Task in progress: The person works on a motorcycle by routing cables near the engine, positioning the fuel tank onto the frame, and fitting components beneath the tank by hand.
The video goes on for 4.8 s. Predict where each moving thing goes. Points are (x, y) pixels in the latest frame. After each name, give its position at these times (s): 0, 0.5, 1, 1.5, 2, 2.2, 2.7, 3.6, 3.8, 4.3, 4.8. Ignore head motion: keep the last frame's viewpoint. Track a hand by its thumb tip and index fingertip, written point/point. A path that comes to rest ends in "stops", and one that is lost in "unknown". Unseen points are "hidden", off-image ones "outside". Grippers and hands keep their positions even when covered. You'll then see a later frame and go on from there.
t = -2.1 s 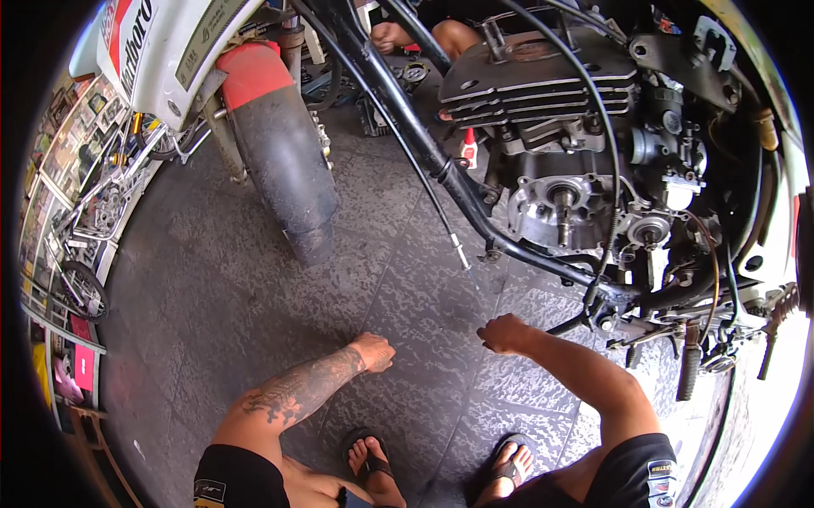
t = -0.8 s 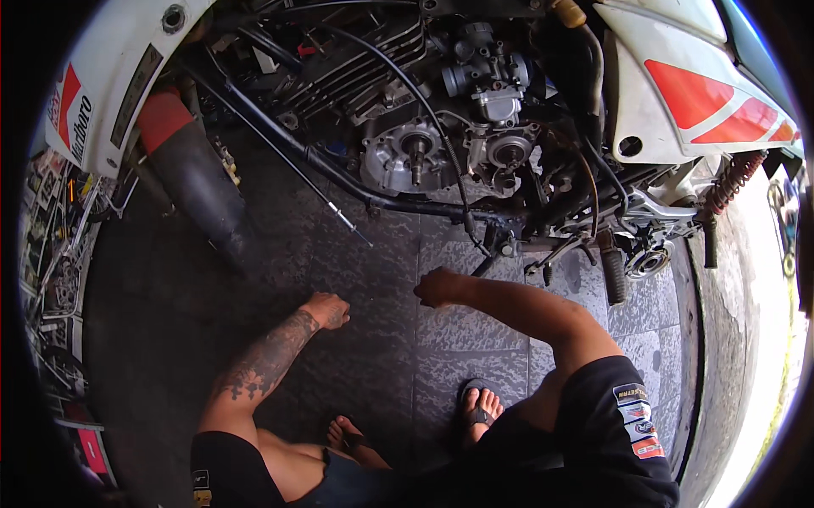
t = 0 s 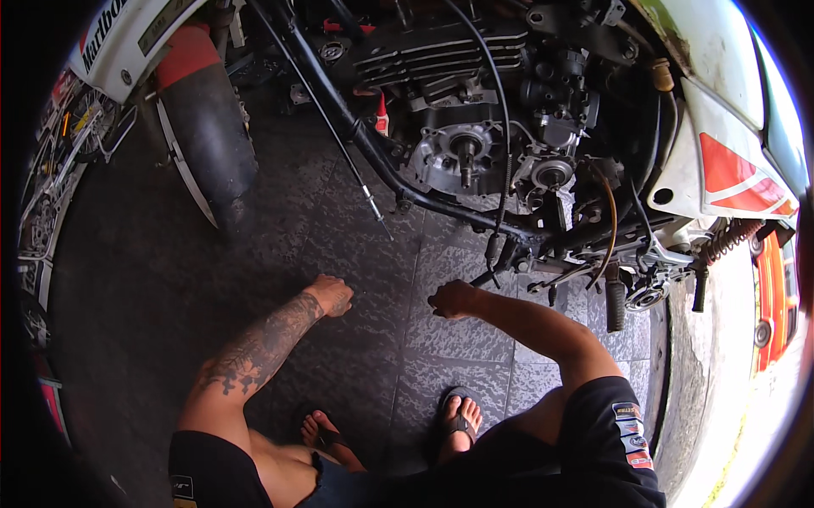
metal carburetor: (560, 102) (560, 102) (560, 102) (560, 102) (560, 102) (560, 102) (560, 102) (589, 91) (594, 89) (594, 101) hidden
right hand: (435, 315)/(438, 304) (431, 315)/(435, 306) (427, 319)/(432, 309) (411, 303)/(421, 298) (427, 298)/(435, 294) (429, 300)/(437, 295) (560, 164)/(572, 160) (564, 100)/(617, 91) (568, 100)/(620, 88) (566, 101)/(628, 99) (551, 96)/(607, 92)

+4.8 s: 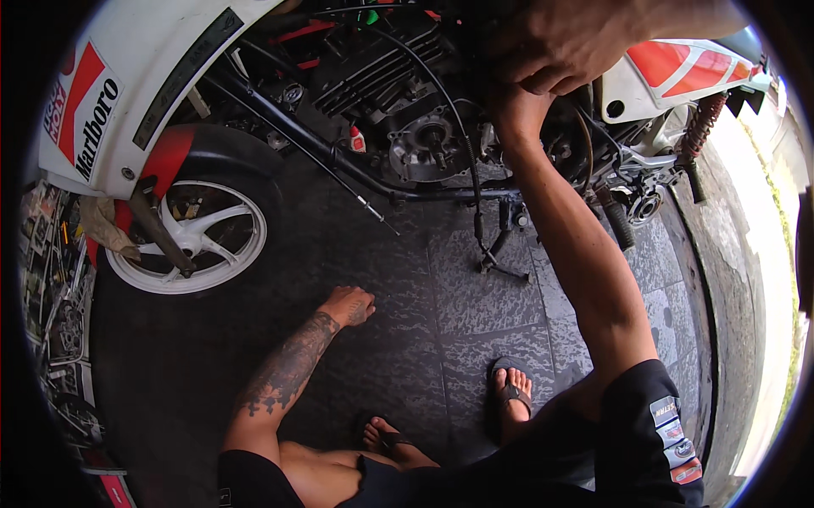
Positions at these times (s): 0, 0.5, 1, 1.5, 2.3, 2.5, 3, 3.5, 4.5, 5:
left hand: (372, 307)/(367, 303) (378, 313)/(374, 310) (379, 263)/(378, 262) (301, 80)/(322, 86) (294, 46)/(318, 66) (262, 56)/(285, 71) (239, 89)/(229, 94) (241, 96)/(289, 87) (233, 93)/(291, 94) (236, 93)/(296, 95)
right hand: (488, 64)/(535, 42) (497, 79)/(516, 52) (522, 111)/(550, 62) (480, 155)/(482, 135) (505, 174)/(498, 157) (514, 193)/(503, 188) (454, 356)/(436, 335) (463, 343)/(437, 319) (464, 319)/(445, 294) (461, 324)/(440, 300)

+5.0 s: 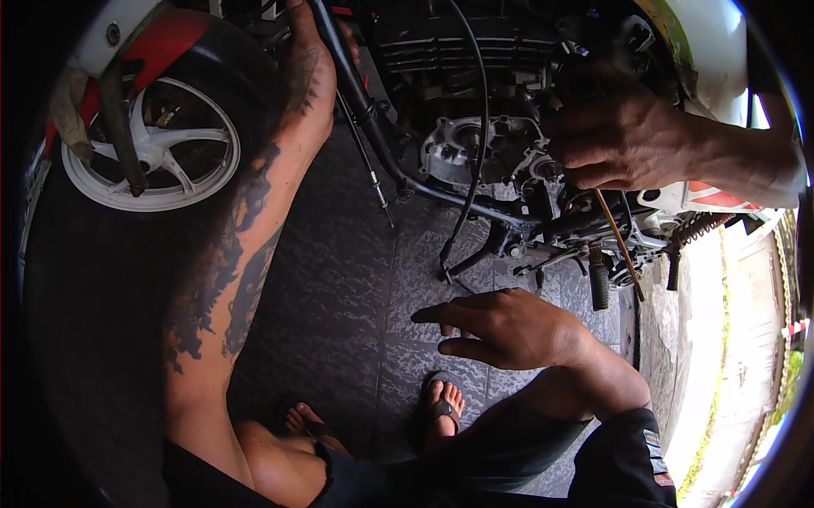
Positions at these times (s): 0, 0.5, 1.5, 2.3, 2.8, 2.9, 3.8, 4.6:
left hand: outside/(359, 29) outside/(346, 31) (292, 0)/(338, 32) outside/(335, 22) outside/(343, 30) stops
right hand: (449, 350)/(426, 315) (443, 352)/(418, 316) (433, 356)/(406, 315) stops

